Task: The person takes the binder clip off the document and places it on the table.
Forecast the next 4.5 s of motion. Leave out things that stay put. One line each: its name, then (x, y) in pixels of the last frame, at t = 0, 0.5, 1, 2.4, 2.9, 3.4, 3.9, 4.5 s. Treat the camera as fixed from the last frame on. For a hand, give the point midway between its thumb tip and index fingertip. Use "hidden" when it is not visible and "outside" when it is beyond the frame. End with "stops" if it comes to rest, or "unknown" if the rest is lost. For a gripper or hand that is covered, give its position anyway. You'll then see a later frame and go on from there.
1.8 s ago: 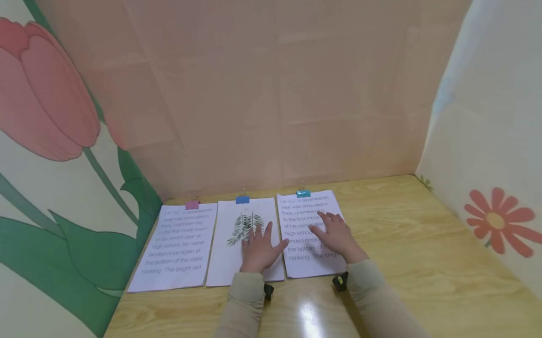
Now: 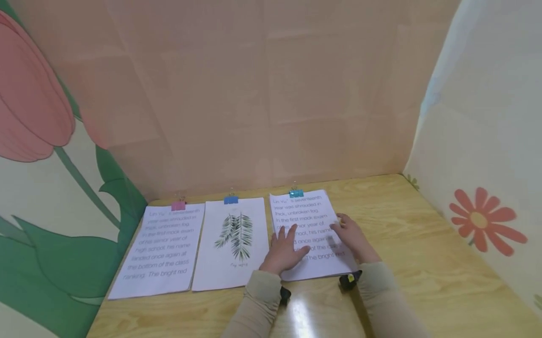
stack of printed text pages: (306, 234) (315, 236) (321, 237) (331, 243) (338, 245) (343, 247) (346, 249) (349, 248)
teal binder clip: (296, 193) (303, 195) (309, 195) (317, 198) (322, 199) (328, 200) stops
left hand: (312, 236) (316, 237) (319, 236) (306, 216) (314, 218) (318, 219) stops
right hand: (345, 220) (360, 226) (366, 229) (378, 233) (385, 237) (394, 242) (397, 243) (395, 226)

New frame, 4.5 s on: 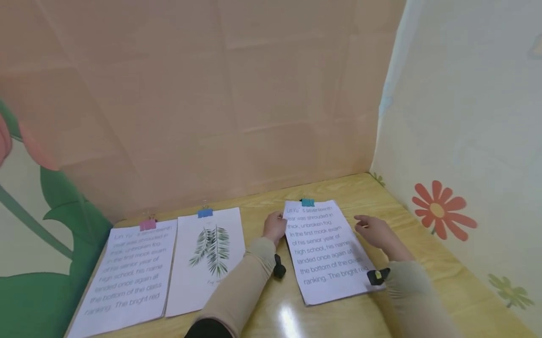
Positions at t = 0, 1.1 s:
right hand: (367, 223) (327, 186)

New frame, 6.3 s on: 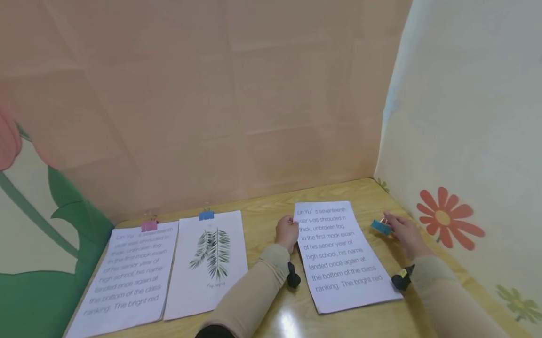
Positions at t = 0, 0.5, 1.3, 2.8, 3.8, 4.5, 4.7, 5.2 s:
teal binder clip: (381, 226) (383, 230) (381, 233) (381, 236) stops
left hand: (308, 222) (310, 221) (311, 220) (306, 217) (292, 215) (282, 217) (280, 219) (261, 221)
right hand: (397, 215) (396, 219) (396, 221) (398, 222) (409, 213) (371, 202) (362, 204) (331, 208)

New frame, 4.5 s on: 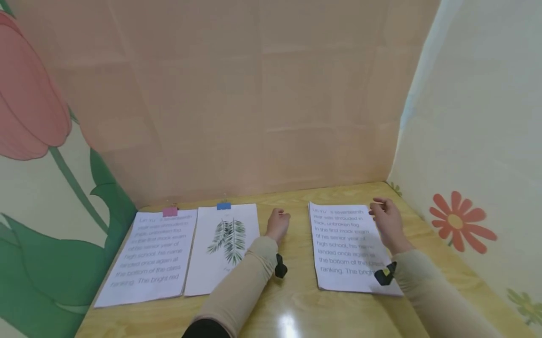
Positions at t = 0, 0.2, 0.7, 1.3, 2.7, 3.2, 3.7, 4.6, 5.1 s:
paper stack with leaf illustration: (225, 248) (225, 248) (225, 248) (225, 248) (225, 248) (225, 248) (232, 243) (247, 246) (259, 247)
blue binder clip: (224, 206) (224, 206) (224, 206) (224, 206) (224, 206) (224, 206) (224, 206) (241, 206) (250, 206)
left hand: (296, 212) (294, 213) (276, 214) (266, 219) (226, 230) (220, 229) (219, 229) (227, 227) (235, 229)
right hand: (384, 201) (375, 202) (344, 205) (312, 216) (276, 231) unknown

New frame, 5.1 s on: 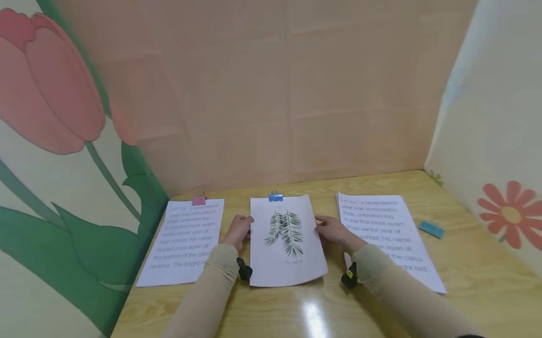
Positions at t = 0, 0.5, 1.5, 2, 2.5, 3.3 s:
blue binder clip: (275, 197) (282, 196) (285, 195) (285, 194) (283, 191) (286, 186)
left hand: (261, 219) (269, 219) (273, 205) stops
right hand: (326, 224) (334, 225) (337, 230) (335, 228) (326, 216) (310, 177)

